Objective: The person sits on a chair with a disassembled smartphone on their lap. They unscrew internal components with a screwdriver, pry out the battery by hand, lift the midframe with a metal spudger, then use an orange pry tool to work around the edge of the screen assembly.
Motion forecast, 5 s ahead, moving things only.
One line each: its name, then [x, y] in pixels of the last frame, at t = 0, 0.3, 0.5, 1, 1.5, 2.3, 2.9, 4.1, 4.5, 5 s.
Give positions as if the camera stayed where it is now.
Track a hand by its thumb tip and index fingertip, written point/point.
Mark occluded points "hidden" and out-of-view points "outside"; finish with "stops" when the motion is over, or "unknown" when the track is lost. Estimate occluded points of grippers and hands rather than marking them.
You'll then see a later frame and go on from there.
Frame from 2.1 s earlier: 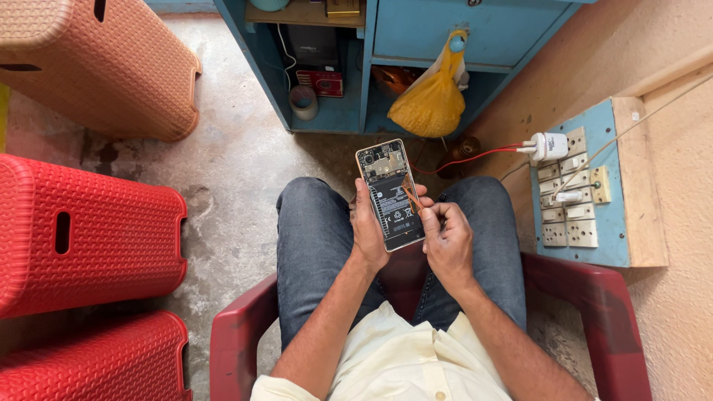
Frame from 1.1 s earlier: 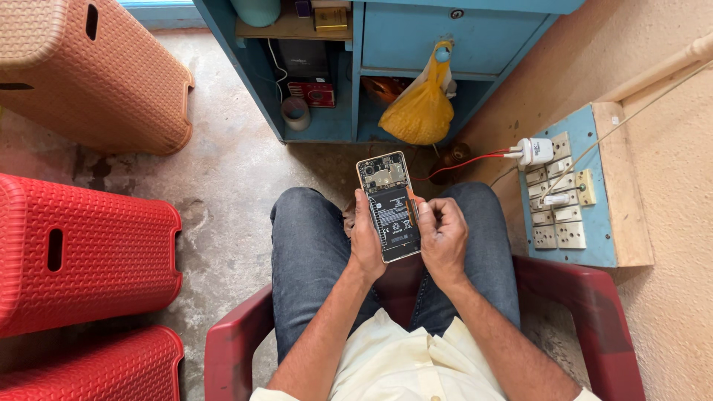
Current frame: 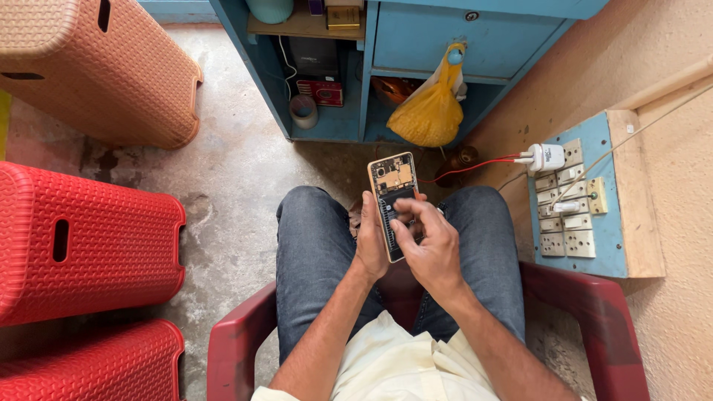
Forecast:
opened smartphone: [398, 205] [398, 204] [397, 205] [397, 202] [392, 202] [393, 204] [404, 206] [407, 217] stops
left hand: [362, 194]/[412, 190] [368, 197]/[413, 189] [373, 197]/[417, 190] [374, 195]/[417, 186] [370, 192]/[409, 192] [374, 193]/[413, 187] [390, 199]/[417, 191] [377, 203]/[402, 168] [397, 207]/[396, 173] [403, 221]/[407, 173]
right hand: [396, 226]/[400, 204] [388, 223]/[399, 191] [388, 222]/[399, 191] [391, 223]/[404, 190] [391, 215]/[406, 185] [398, 209]/[407, 199] [400, 212]/[413, 201] [455, 231]/[448, 221] [433, 247]/[436, 234] [431, 221]/[432, 209]

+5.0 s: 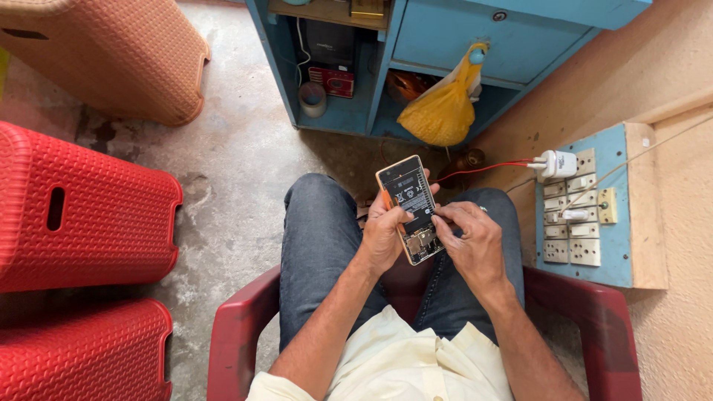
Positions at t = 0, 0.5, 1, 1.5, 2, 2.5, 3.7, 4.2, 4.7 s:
left hand: [408, 217]/[415, 170] [413, 225]/[415, 166] [411, 227]/[415, 164] [413, 230]/[420, 168] [409, 227]/[413, 165] [415, 233]/[421, 170] [408, 228]/[412, 164] stops
right hand: [436, 219]/[439, 207] [434, 221]/[441, 218] [443, 222]/[444, 210] [434, 228]/[437, 221] [439, 225]/[438, 216] [432, 229]/[437, 227] [434, 215]/[442, 219] [430, 216]/[438, 206] [438, 205]/[444, 209]

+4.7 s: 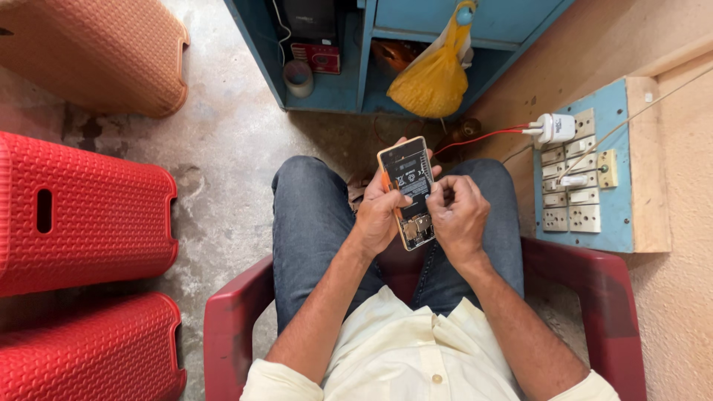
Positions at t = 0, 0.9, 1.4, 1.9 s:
right hand: [432, 180]/[439, 184] [435, 173]/[440, 177] [428, 169]/[433, 165] [433, 152]/[429, 162]

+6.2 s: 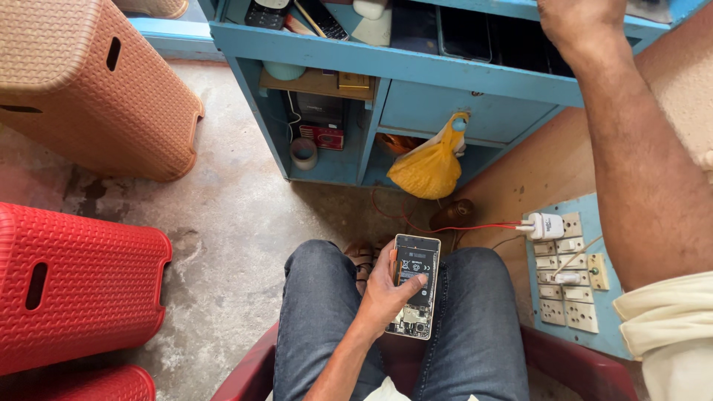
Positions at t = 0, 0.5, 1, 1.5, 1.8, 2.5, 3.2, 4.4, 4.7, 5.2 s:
opened smartphone: [413, 286] [411, 288] [411, 282] [414, 286] [423, 295] [431, 290] [436, 290] stops
black phone battery: [414, 275] [414, 277] [414, 271] [415, 276] [426, 286] [431, 280] [436, 280] stops
metal spudger: hidden hidden hidden [512, 345] [508, 368] [509, 370] [504, 371] [504, 325] [510, 325] [501, 324]
left hand: [424, 279]/[409, 238] [422, 278]/[407, 240] [418, 272]/[409, 241] [426, 285]/[415, 253] [432, 294]/[422, 254] [415, 283]/[427, 254] [420, 288]/[430, 257] [437, 296]/[437, 267] stops

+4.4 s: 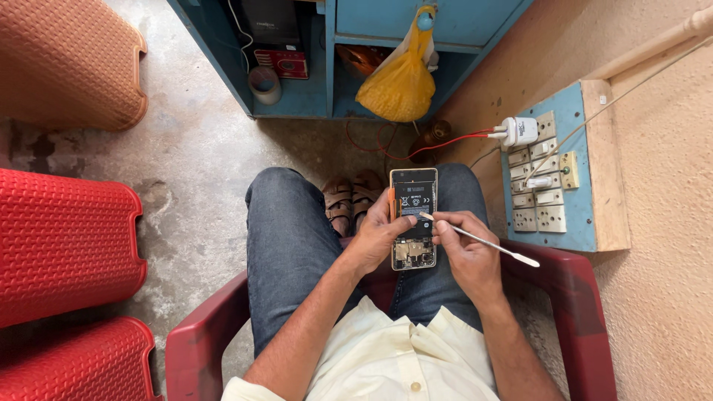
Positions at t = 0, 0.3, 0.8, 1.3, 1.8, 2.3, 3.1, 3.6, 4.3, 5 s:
opened smartphone: [414, 219] [414, 219] [413, 219] [407, 217] [402, 216] [400, 217] [401, 221] stops
metal spudger: [479, 239] [485, 239] [475, 239] [481, 229] [478, 221] [476, 222] [476, 223] [482, 226] [469, 246] [469, 243]
left hand: [414, 220]/[414, 192] [413, 219]/[414, 192] [414, 218]/[414, 191] [410, 216]/[409, 189] [405, 202]/[404, 187] [415, 211]/[405, 188] [421, 223]/[408, 192] [425, 225]/[392, 176] [424, 233]/[382, 177] [421, 231]/[384, 177]
right hand: [442, 225]/[436, 216] [448, 222]/[446, 211] [440, 222]/[442, 212] [437, 217]/[436, 206] [444, 214]/[440, 204] [444, 216]/[439, 206] [449, 218]/[441, 210] [446, 218]/[439, 209] [428, 226]/[430, 218] [426, 221]/[430, 211]

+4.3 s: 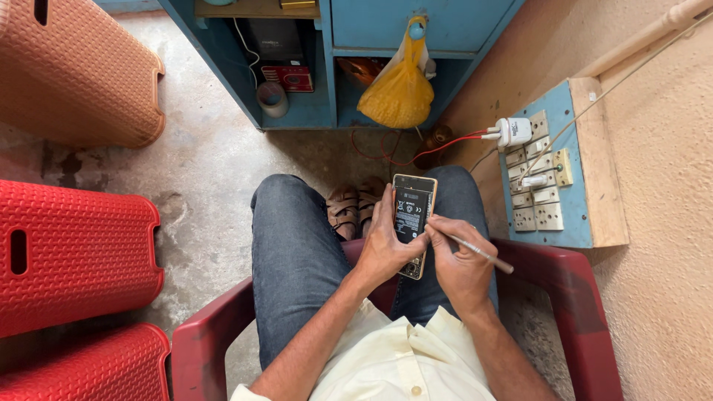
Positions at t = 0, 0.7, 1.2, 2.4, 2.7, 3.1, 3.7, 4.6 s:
black phone battery: [411, 216] [407, 213] [410, 216] [390, 211] [386, 205] [380, 202] [377, 200] hidden
metal spudger: [470, 247] [470, 244] [463, 247] [466, 236] [473, 235] [474, 236] [472, 233] [472, 239]
left hand: [427, 237]/[384, 183] [424, 234]/[387, 183] [426, 237]/[385, 185] [388, 219]/[391, 188] [380, 206]/[391, 200] [366, 199]/[380, 199] [361, 196]/[375, 196] [400, 229]/[395, 190]
right hand: [429, 229]/[431, 220] [427, 224]/[430, 214] [424, 225]/[428, 216] [437, 209]/[430, 196] [442, 207]/[434, 196] [442, 206]/[433, 196] [442, 204]/[435, 195] [437, 209]/[426, 199]

